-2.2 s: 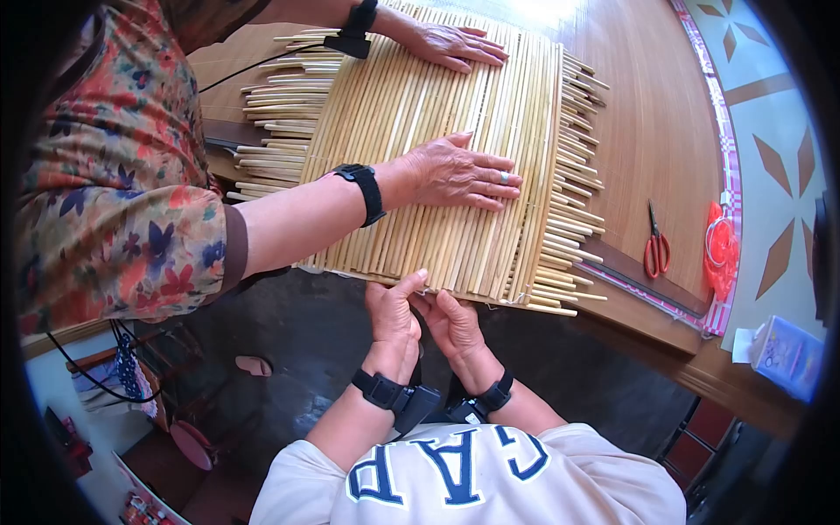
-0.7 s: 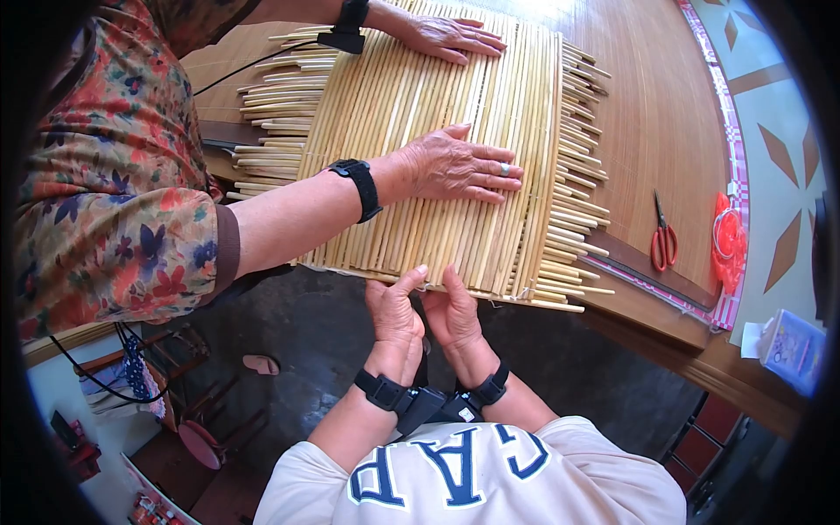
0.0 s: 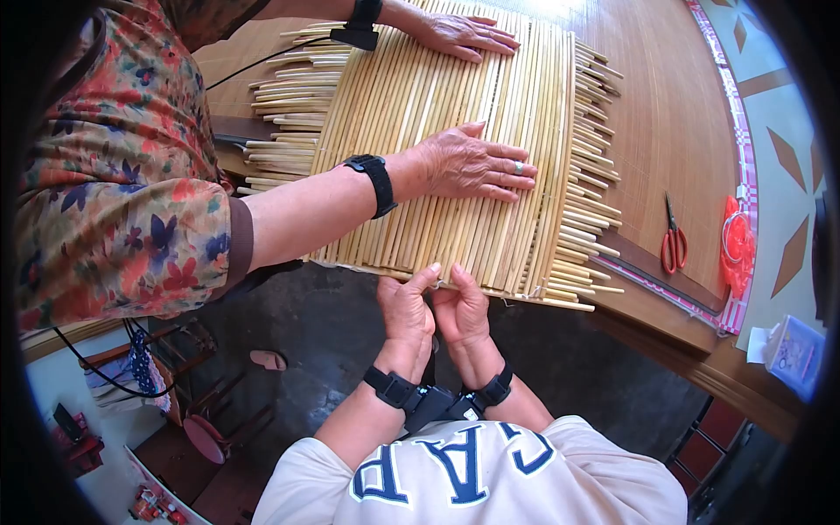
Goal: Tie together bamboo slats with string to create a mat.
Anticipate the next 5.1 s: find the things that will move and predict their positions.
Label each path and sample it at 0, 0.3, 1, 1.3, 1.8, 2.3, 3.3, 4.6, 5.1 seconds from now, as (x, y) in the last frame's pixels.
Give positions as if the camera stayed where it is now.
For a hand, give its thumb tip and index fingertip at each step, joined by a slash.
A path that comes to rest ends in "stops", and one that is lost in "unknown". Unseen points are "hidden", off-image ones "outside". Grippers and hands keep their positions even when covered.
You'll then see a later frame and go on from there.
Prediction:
white string with needle: (440, 285) (439, 279) (436, 261) (436, 263) (438, 261) (452, 237) (649, 104) (472, 258) (475, 196)
left hand: (437, 265)/(412, 240) (436, 265)/(413, 242) (431, 261)/(406, 250) (432, 262)/(406, 250) (431, 262)/(408, 251) (433, 263)/(408, 252) (431, 264)/(406, 250) (442, 262)/(421, 252) (437, 265)/(427, 249)
right hand: (458, 264)/(455, 240) (466, 318)/(457, 301) (442, 251)/(445, 246) (443, 252)/(447, 245) (443, 248)/(448, 243) (461, 205)/(472, 199) unknown

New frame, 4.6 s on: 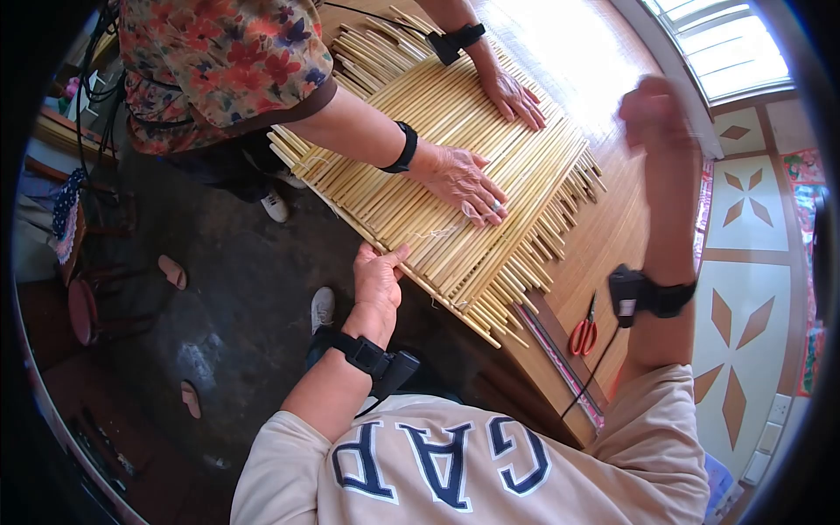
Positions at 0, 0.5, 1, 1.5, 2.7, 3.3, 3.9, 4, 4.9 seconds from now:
white string with needle: (459, 220) (463, 201) (464, 197) (463, 194) (465, 188) stops
right hand: (636, 95)/(630, 87) (437, 233)/(439, 228) (440, 228)/(450, 228) (436, 232)/(436, 226) (431, 232)/(435, 228) stops

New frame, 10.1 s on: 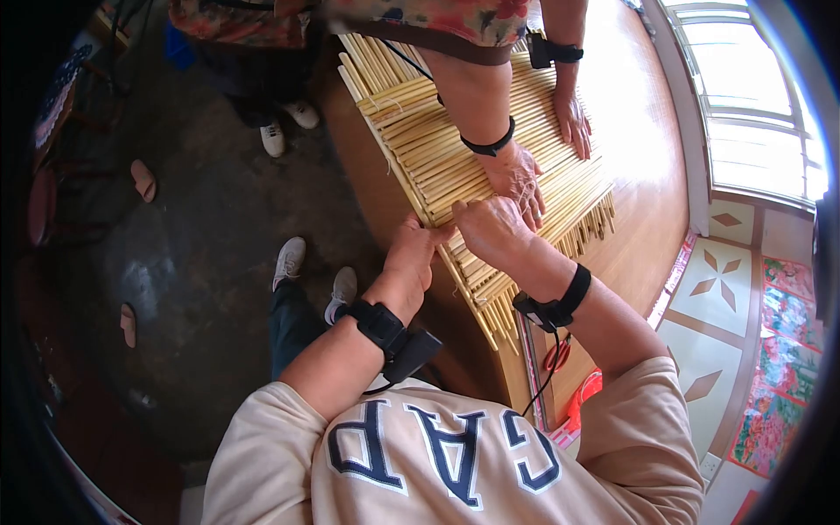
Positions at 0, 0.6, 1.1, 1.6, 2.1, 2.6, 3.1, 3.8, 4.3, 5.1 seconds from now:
white string with needle: (522, 194) (525, 197) (520, 193) (519, 194) (514, 205) (510, 215) (475, 216) (461, 215) (458, 217) (368, 224)
right hand: (463, 223)/(466, 217) (467, 219)/(470, 207) (463, 225)/(463, 210) (451, 232)/(458, 213) (441, 230)/(449, 212) (458, 322)/(467, 314) (450, 238)/(425, 212) (410, 244)/(406, 231) (414, 245)/(411, 228) (422, 289)/(419, 286)

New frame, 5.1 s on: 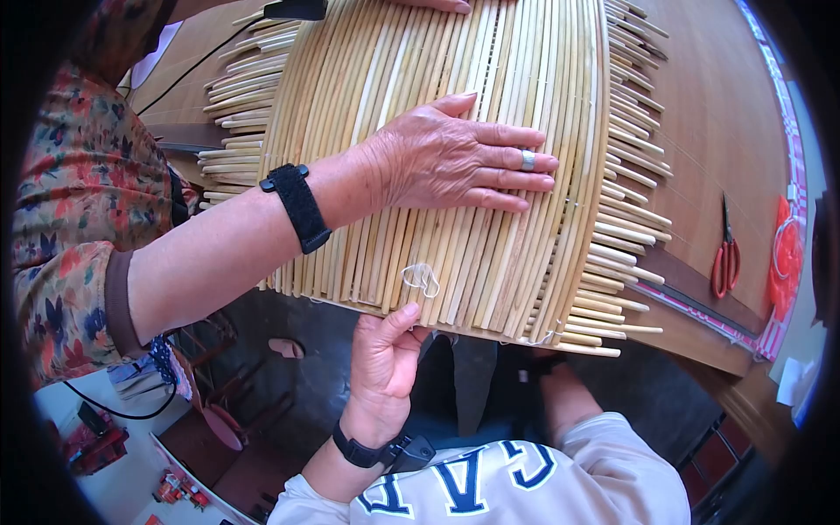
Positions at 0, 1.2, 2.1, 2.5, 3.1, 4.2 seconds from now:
white string with needle: (421, 280) (415, 312) (423, 317) hidden hidden (432, 330)
right hand: (522, 294)/(521, 288) (497, 350)/(495, 344) (438, 306)/(441, 277) (443, 306)/(445, 280) (436, 303)/(442, 279) (435, 300)/(439, 277)

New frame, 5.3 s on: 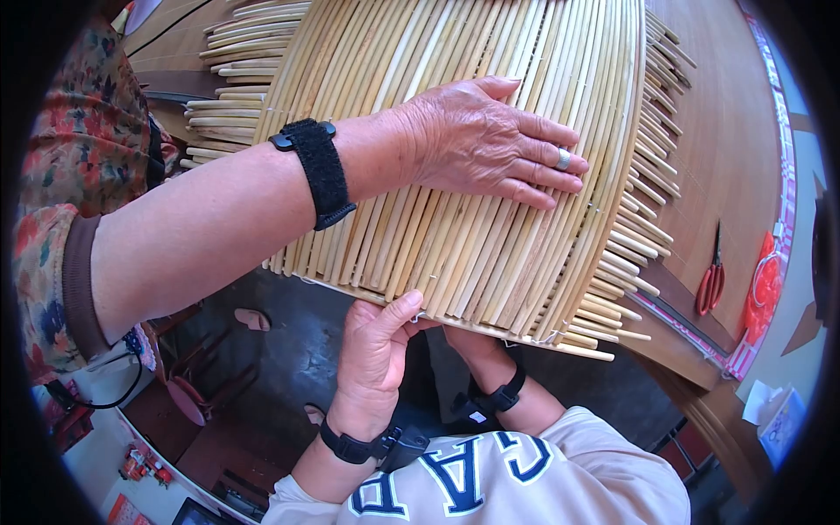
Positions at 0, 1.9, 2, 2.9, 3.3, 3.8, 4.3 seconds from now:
white string with needle: (417, 318) (416, 316) (417, 316) (422, 320) (422, 320) (420, 292) (448, 289)
right hand: (449, 286)/(448, 253) (424, 296)/(433, 269) (424, 296)/(431, 271) (471, 325)/(466, 299) (477, 321)/(480, 299) (423, 281)/(427, 278) (489, 244)/(485, 252)

